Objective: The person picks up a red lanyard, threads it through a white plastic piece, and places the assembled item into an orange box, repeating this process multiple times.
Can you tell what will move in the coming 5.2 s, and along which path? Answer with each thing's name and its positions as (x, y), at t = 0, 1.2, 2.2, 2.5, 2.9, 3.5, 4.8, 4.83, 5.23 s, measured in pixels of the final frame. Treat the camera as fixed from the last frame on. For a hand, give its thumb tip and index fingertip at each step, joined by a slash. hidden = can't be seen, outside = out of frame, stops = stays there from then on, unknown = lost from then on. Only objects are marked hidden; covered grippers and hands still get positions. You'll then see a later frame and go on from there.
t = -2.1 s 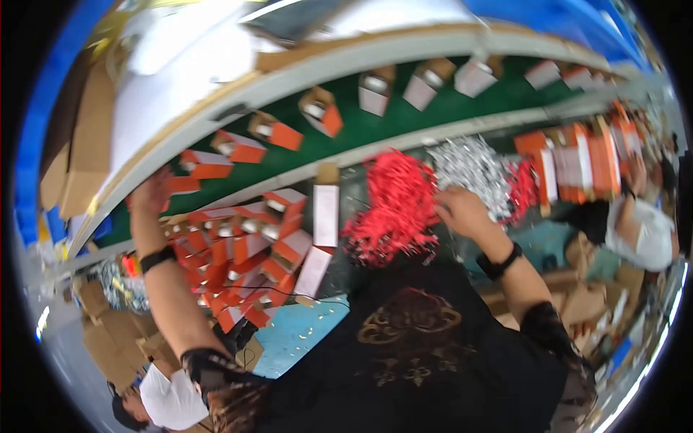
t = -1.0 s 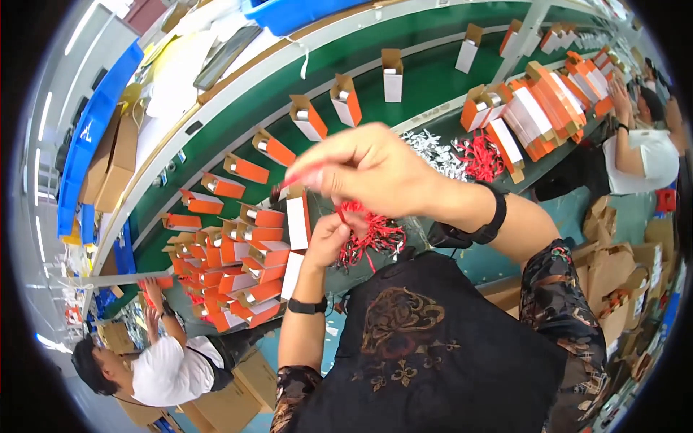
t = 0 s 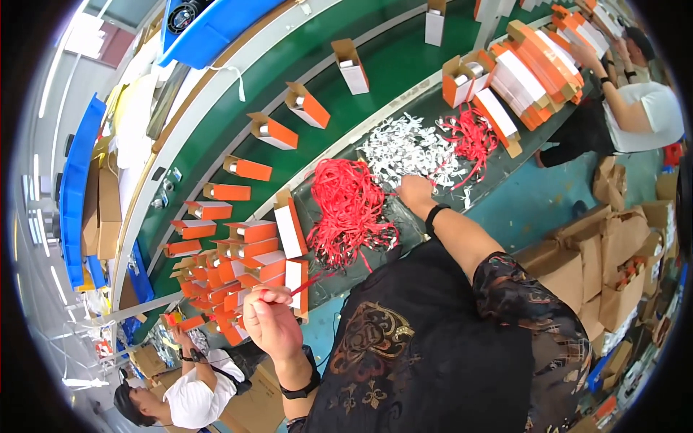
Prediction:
red lanyard: (295, 290) (340, 254) (278, 257) (267, 272) (254, 268) (194, 243) hidden hidden hidden
small white plastic piece: hidden (309, 254) (281, 258) hidden hidden hidden hidden hidden hidden
left hand: (253, 303)/(271, 297) (326, 222)/(338, 219) (274, 255)/(280, 251) (249, 268)/(265, 269) (240, 256)/(256, 255) (188, 226)/(191, 228) (144, 274)/(149, 269) (149, 278)/(154, 272) (210, 340)/(211, 327)
right hand: (401, 189)/(406, 188) (318, 259)/(310, 250) (293, 259)/(284, 256) (289, 284)/(278, 279) (251, 266)/(241, 259) (288, 230)/(284, 227) (382, 224)/(383, 220) (378, 224)/(380, 220) (350, 209)/(355, 208)

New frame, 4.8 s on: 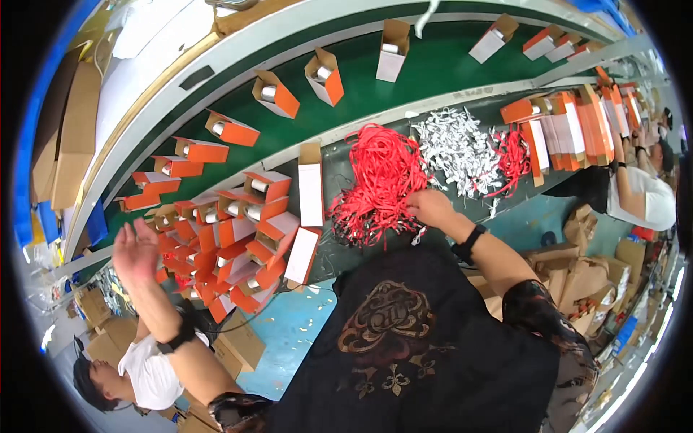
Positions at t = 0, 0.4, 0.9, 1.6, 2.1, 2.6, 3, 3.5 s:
red lanyard: hidden hidden (435, 201) (414, 256) (412, 228) (398, 238) (377, 264) (388, 218)
left hand: (116, 229)/(121, 220) (267, 367)/(267, 347) (414, 193)/(412, 169) (304, 187)/(340, 184) (400, 221)/(425, 224) (379, 218)/(395, 230) (375, 249)/(376, 250) (382, 213)/(379, 189)
right hand: (409, 210)/(411, 206) (396, 189)/(398, 189) (491, 223)/(485, 236) (453, 259)/(414, 268) (402, 241)/(420, 245) (417, 226)/(412, 212) (443, 198)/(444, 191) (428, 209)/(427, 201)

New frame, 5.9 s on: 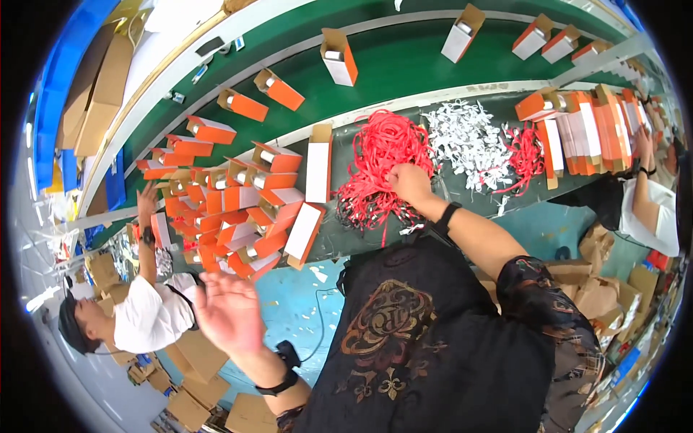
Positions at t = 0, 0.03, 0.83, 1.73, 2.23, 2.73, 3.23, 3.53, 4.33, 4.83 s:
red lanyard: hidden hidden (381, 231) (355, 227) (318, 248) (350, 253) (326, 276) (355, 286) (336, 247) (359, 230)
small white plastic piece: hidden hidden hidden hidden hidden (412, 159) (413, 158) (439, 143) (413, 142) (371, 180)
left hand: (195, 289)/(203, 280) (208, 291)/(217, 281) (379, 180)/(390, 170) (353, 231)/(357, 224) (311, 247)/(322, 265) (345, 258)/(336, 261) (288, 261)/(296, 258) (347, 270)/(352, 287) (262, 247)/(294, 260) (270, 205)/(307, 224)
right hand: (389, 180)/(398, 177) (388, 179)/(395, 176) (249, 432)/(296, 343) (448, 181)/(448, 176) (462, 168)/(462, 165) (420, 170)/(419, 159) (415, 162)/(418, 159) (433, 148)/(434, 140) (416, 145)/(412, 136) (383, 189)/(370, 180)

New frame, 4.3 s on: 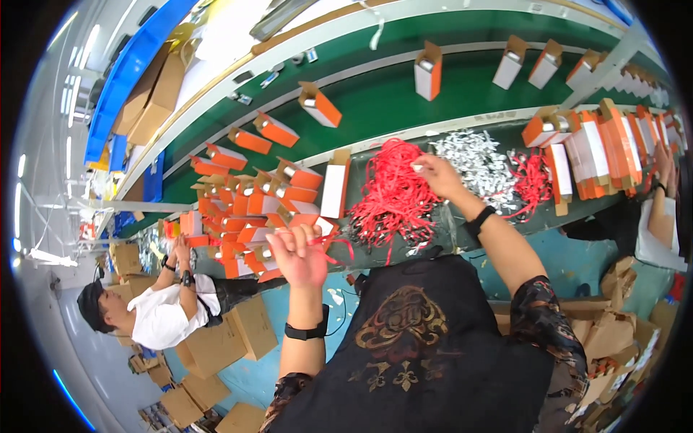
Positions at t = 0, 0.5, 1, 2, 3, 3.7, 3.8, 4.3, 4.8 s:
red lanyard: (330, 244) (349, 229) (338, 221) (179, 167) hidden hidden hidden hidden hidden
small white plastic piece: (418, 167) (366, 191) (326, 215) hidden hidden hidden hidden hidden hidden
red lanyard: hidden hidden hidden hidden hidden hidden hidden (358, 183) (313, 211)
left hand: (269, 235)/(294, 250) (280, 202)/(306, 218) (325, 215)/(344, 210) (168, 167)/(171, 166) (184, 161)/(189, 159) (208, 263)/(213, 264) (252, 265)/(261, 265) (300, 224)/(304, 218) (322, 200)/(337, 179)
right hand: (421, 170)/(417, 162) (375, 199)/(366, 191) (329, 227)/(328, 221) (362, 198)/(359, 190) (402, 188)/(401, 182) (418, 217)/(418, 213) (418, 211)/(419, 207) (357, 173)/(362, 176) (316, 211)/(326, 193)

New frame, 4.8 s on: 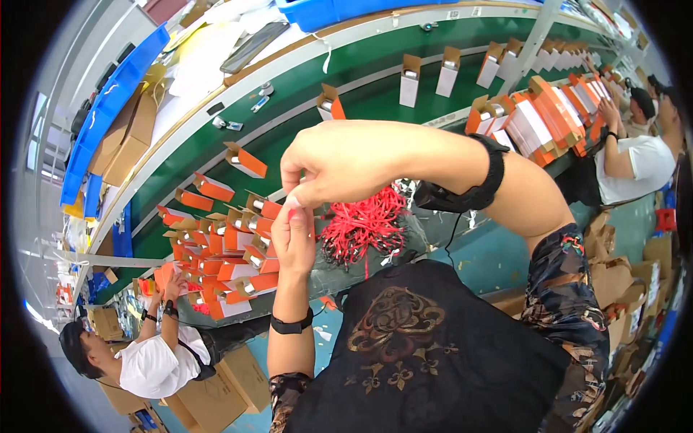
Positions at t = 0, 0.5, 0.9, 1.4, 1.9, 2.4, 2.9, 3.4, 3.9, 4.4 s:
red lanyard: (295, 213) (363, 219) (357, 262) (352, 262) (349, 232) (323, 236) (253, 232) (210, 228) (173, 219) hidden
small white plastic piece: hidden hidden hidden hidden (368, 187) (316, 244) hidden hidden hidden hidden
left hand: (300, 207)/(310, 190) (377, 226)/(383, 236) (334, 239)/(350, 253) (343, 248)/(341, 248) (304, 213)/(331, 214) (265, 239)/(291, 236) (273, 229)/(284, 226) (204, 226)/(205, 221) (159, 212)/(162, 212) (184, 222)/(178, 219)
right hand: (302, 200)/(306, 190) (324, 176)/(327, 178) (410, 230)/(409, 232) (435, 206)/(436, 202) (370, 199)/(369, 188) (341, 240)/(331, 216) (283, 244)/(279, 241) (210, 228)/(193, 208) (328, 204)/(322, 186) (335, 204)/(332, 188)

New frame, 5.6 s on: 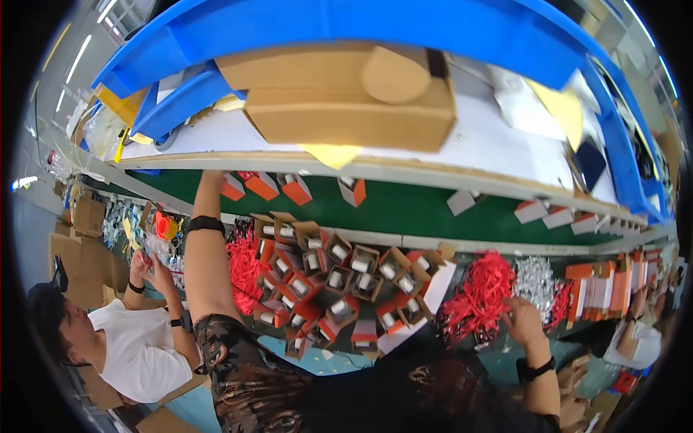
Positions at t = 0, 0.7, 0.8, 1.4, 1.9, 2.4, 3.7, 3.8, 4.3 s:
red lanyard: hidden hidden hidden (563, 315) (563, 374) (566, 351) (534, 355) (522, 359) (546, 371)
orange and white carton: (396, 339) (396, 339) (396, 339) (396, 339) (396, 321) (387, 309) stops
left hand: (224, 150)/(225, 153) outside outside (325, 374)/(328, 378) (396, 330)/(393, 330) (361, 312)/(360, 314) (541, 350)/(540, 342) (509, 349)/(507, 344) (534, 370)/(542, 338)
right hand: (504, 316)/(507, 303) (478, 313)/(481, 311) (477, 311)/(480, 309) (572, 314)/(567, 318) (606, 374)/(603, 363) (580, 361)/(576, 354) (531, 367)/(519, 364) (533, 363)/(527, 362) (535, 370)/(538, 371)

